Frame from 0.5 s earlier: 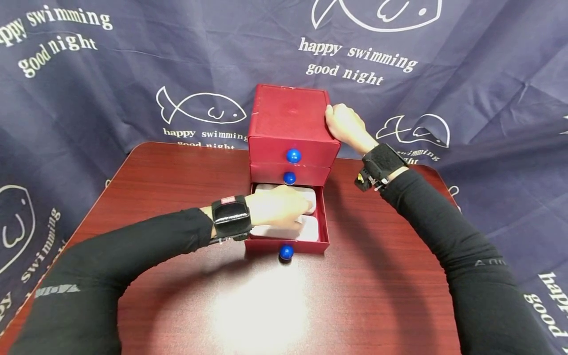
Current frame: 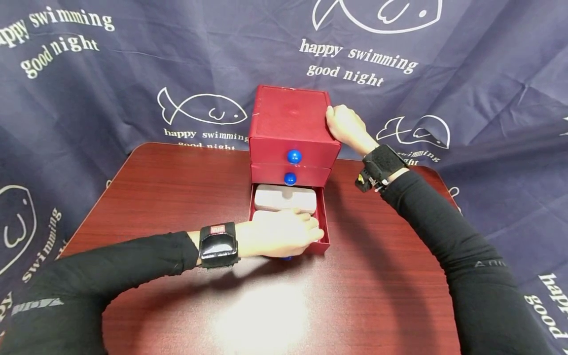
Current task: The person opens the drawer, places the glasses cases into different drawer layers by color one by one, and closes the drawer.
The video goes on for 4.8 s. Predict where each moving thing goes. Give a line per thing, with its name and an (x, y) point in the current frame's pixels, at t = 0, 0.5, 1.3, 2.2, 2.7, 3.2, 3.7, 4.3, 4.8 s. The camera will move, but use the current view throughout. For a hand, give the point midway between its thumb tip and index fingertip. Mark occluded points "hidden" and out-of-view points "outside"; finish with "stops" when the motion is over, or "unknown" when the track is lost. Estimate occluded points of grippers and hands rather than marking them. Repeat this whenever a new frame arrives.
left hand: (309, 239) (313, 262) (295, 275) (293, 264) (292, 264) (294, 261) (299, 259) (301, 252) (298, 245)

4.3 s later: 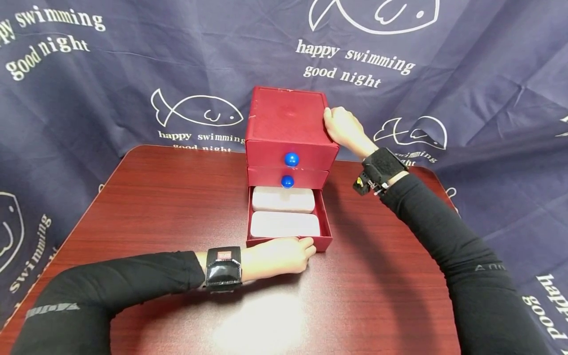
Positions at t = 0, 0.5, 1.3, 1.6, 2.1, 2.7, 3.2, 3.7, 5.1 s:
red drawer with blue knob: (288, 223) (286, 219) (285, 213) (286, 210) (285, 205) (285, 199) stops
white glasses case: (285, 225) (284, 220) (283, 209) (283, 206) (283, 199) (283, 191) hidden hidden hidden
left hand: (299, 255) (296, 249) (293, 232) (294, 229) (292, 220) (291, 213) (295, 202) stops

